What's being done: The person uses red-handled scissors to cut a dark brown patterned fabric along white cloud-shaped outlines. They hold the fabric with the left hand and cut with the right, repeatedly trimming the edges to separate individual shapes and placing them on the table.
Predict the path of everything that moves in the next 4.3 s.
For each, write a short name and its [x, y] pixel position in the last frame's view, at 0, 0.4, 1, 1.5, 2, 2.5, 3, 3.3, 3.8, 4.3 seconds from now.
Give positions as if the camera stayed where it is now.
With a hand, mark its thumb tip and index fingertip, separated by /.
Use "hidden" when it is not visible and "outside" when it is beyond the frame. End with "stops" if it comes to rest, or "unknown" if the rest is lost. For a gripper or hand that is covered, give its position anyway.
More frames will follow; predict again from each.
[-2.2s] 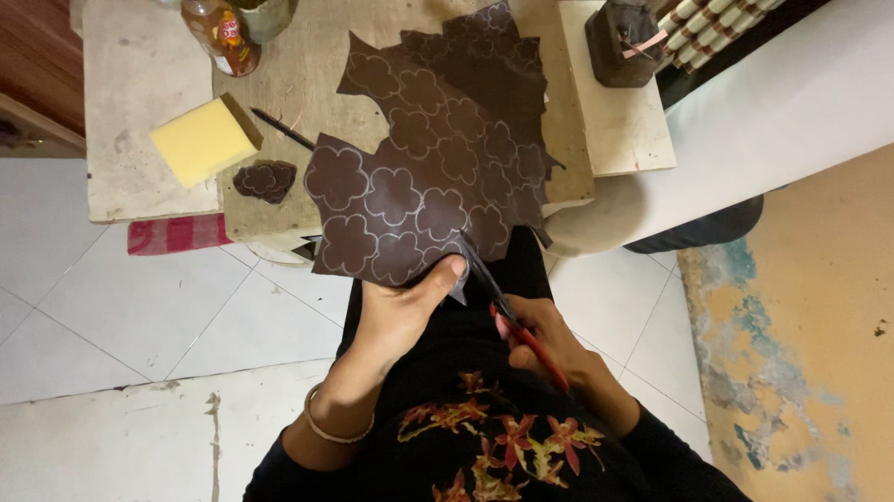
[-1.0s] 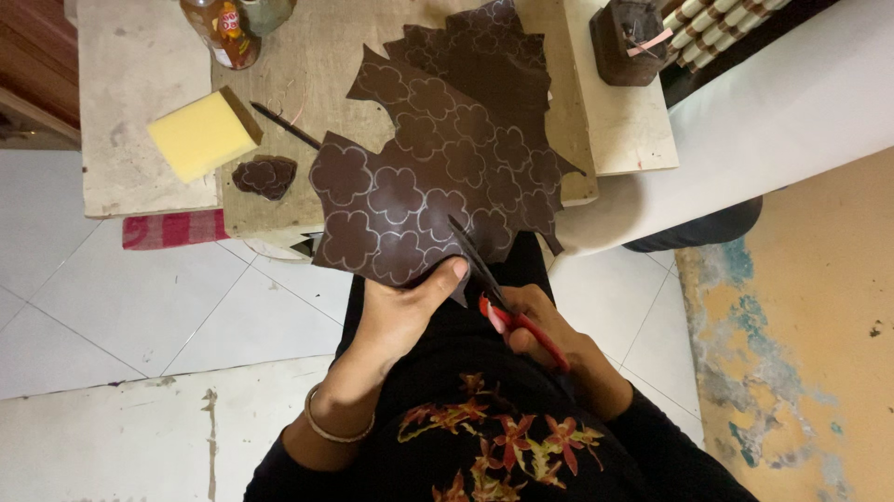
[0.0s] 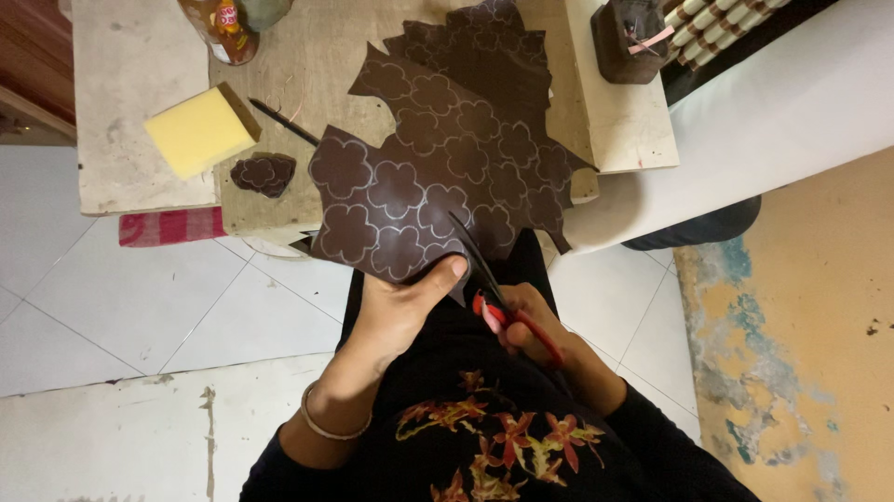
red-handled scissors: [493, 290] [493, 287] [490, 291] [537, 294] [528, 301] [521, 303] stops
brown fabric sheet with white flower outlines: [439, 174] [421, 179] [409, 185] [432, 155] [441, 166] [458, 171] [460, 167] [460, 168] [466, 176] [465, 174]
left hand: [458, 263]/[451, 240] [449, 243]/[428, 216] [419, 235]/[382, 240] [428, 235]/[416, 195] [449, 254]/[424, 194] [442, 248]/[403, 177] [438, 242]/[393, 173] [440, 245]/[393, 166] [443, 255]/[394, 172] [444, 251]/[405, 175]
right hand: [526, 335]/[500, 329] [523, 320]/[494, 328] [502, 342]/[479, 323] [595, 350]/[530, 338] [571, 342]/[536, 354] [553, 337]/[530, 350] [549, 334]/[529, 351] [552, 337]/[531, 352] [552, 347]/[526, 346] [567, 338]/[518, 355]

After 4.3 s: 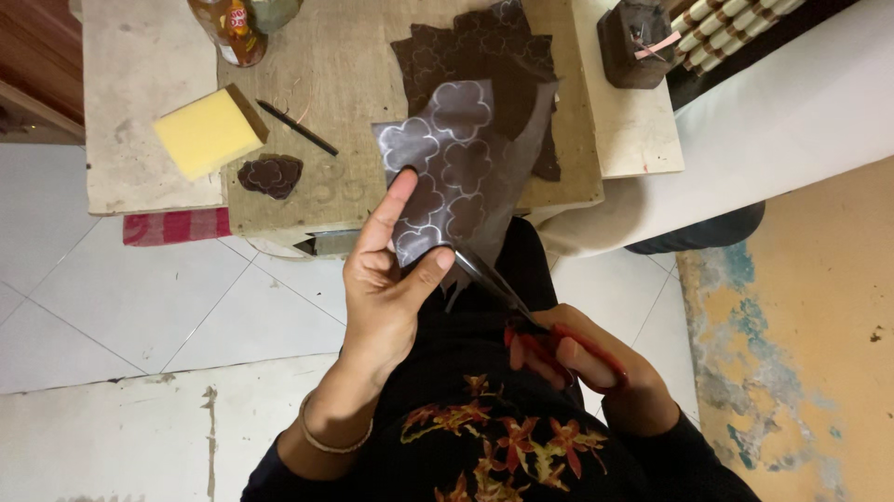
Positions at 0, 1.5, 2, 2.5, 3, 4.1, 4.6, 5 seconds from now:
red-handled scissors: [522, 312] [520, 311] [516, 309] [523, 308] [549, 231] [515, 242] [470, 261] [470, 252]
brown fabric sheet with white flower outlines: [472, 179] [486, 183] [486, 185] [453, 162] [443, 174] [307, 218] [333, 229] [346, 230]
left hand: [451, 255]/[412, 179] [463, 265]/[421, 178] [454, 263]/[415, 173] [418, 243]/[363, 175] [383, 241]/[348, 160] [423, 227]/[436, 228] [465, 262]/[475, 254] [468, 274]/[479, 258]
right hand: [574, 344]/[522, 359] [567, 360]/[528, 352] [573, 353]/[526, 356] [587, 366]/[522, 350] [501, 269]/[504, 252] [495, 278]/[479, 260] [458, 283]/[440, 275] [467, 283]/[434, 257]

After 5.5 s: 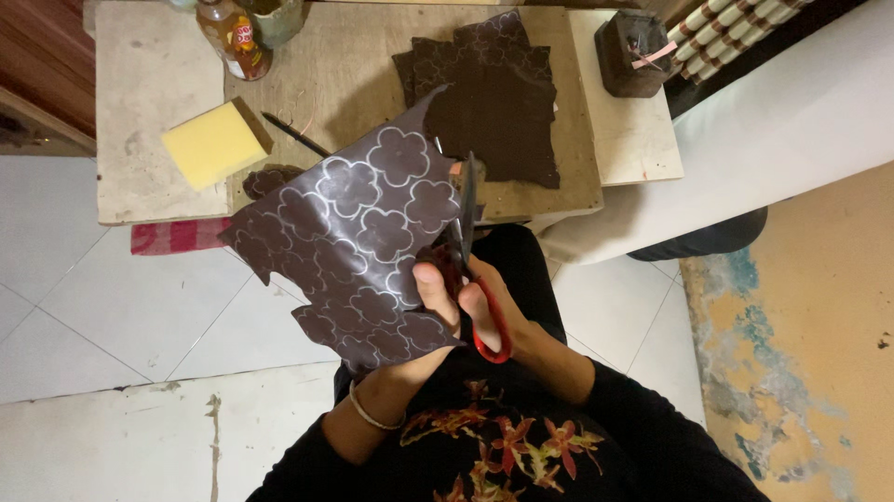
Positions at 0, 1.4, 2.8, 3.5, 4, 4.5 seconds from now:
red-handled scissors: [467, 259] [463, 252] [490, 300] [493, 307] stops
brown fabric sheet with white flower outlines: [358, 234] [349, 224] [373, 196] [388, 211] stops
left hand: [457, 278]/[466, 257] [438, 270]/[445, 233] [428, 350]/[424, 256] [459, 272]/[459, 260] [462, 268]/[455, 252] [456, 265]/[448, 255]
right hand: [478, 298]/[428, 264] [462, 267]/[455, 292] [477, 335]/[482, 333] [516, 364]/[465, 328] [528, 363]/[489, 340] [529, 360]/[497, 338]

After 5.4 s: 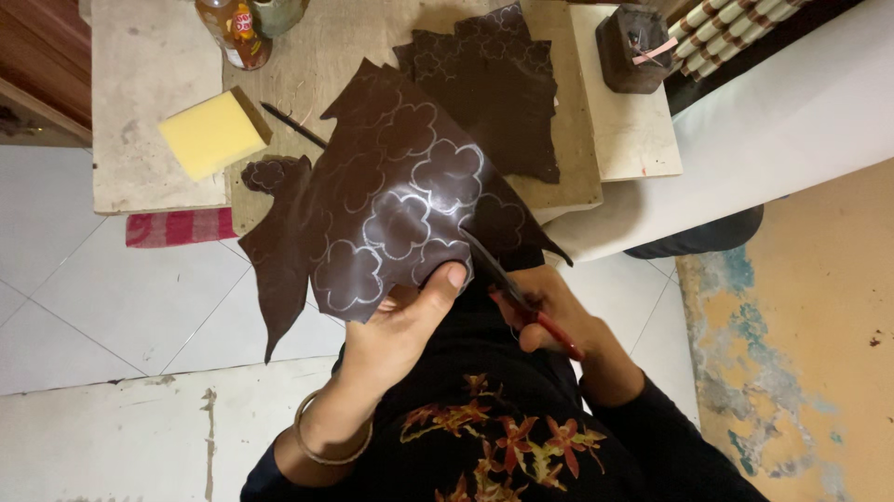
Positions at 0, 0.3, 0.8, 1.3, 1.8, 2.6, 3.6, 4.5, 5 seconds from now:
red-handled scissors: [513, 293] [523, 292] [531, 295] [526, 299] [525, 299] [526, 303] [521, 308] [542, 306] [549, 300]
brown fabric sheet with white flower outlines: [388, 202] [398, 198] [406, 191] [410, 190] [417, 180] [425, 185] [438, 193] [463, 210] [468, 204]
left hand: [455, 273]/[445, 251] [460, 273]/[449, 248] [457, 279]/[451, 246] [457, 269]/[450, 236] [459, 265]/[451, 257] [464, 263]/[460, 242] [473, 273]/[468, 254] [468, 295]/[464, 267] [476, 298]/[485, 257]
right hand: [539, 345]/[506, 313] [548, 352]/[522, 316] [560, 356]/[552, 323] [578, 358]/[550, 342] [566, 358]/[564, 341] [550, 356]/[549, 345] [540, 353]/[531, 347] [567, 351]/[565, 331] [579, 345]/[575, 324]

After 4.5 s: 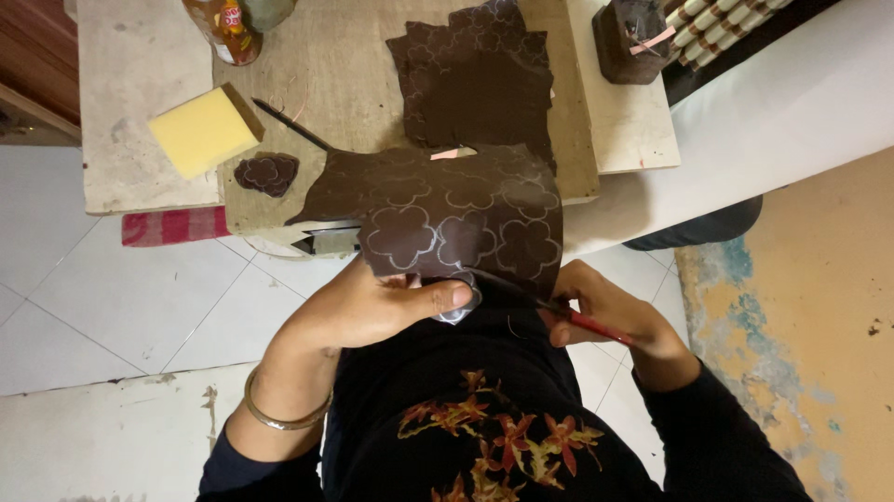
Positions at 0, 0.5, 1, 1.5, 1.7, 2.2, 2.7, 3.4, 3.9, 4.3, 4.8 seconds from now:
red-handled scissors: [539, 301] [546, 295] [536, 299] [499, 284] [510, 288] [527, 305] [540, 318] [542, 315] [531, 305] [527, 299] [515, 293]
brown fabric sheet with white flower outlines: [458, 206] [463, 200] [469, 206] [480, 191] [481, 192] [505, 225] [517, 249] [524, 248] [491, 228] [490, 218] [500, 223]
left hand: [464, 293]/[460, 264] [472, 295]/[480, 253] [458, 309]/[476, 275] [460, 228]/[459, 222] [461, 241]/[462, 193] [459, 273]/[472, 219] [455, 279]/[475, 230] [455, 285]/[478, 238] [454, 263]/[469, 216] [453, 266]/[460, 211] [472, 278]/[452, 169]
right hand: [565, 347]/[562, 325] [577, 340]/[573, 318] [569, 343]/[573, 326] [488, 316]/[494, 311] [511, 330]/[519, 328] [538, 354]/[535, 342] [544, 359]/[523, 282] [544, 356]/[552, 328] [543, 350]/[546, 340] [553, 344]/[531, 340] [534, 338]/[511, 331]

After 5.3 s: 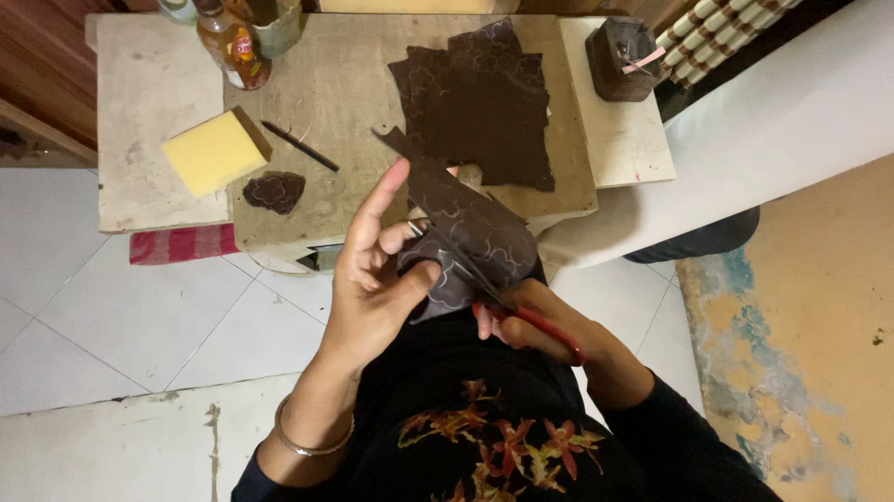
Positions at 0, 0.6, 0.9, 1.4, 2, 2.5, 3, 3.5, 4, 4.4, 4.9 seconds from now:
left hand: [436, 268]/[400, 165] [444, 278]/[405, 173] [450, 273]/[405, 170] [449, 277]/[398, 175] [443, 278]/[391, 182] [442, 271]/[383, 181] [442, 277]/[402, 181] [450, 278]/[406, 178] [450, 281]/[410, 175] [451, 284]/[412, 176] [455, 289]/[427, 168]
right hand: [514, 327]/[488, 333] [524, 335]/[482, 322] [519, 338]/[479, 321] [517, 348]/[477, 344] [521, 344]/[480, 340] [516, 344]/[475, 340] [512, 345]/[477, 329] [505, 346]/[470, 306] [530, 345]/[473, 310] [535, 345]/[484, 308] [550, 336]/[492, 282]

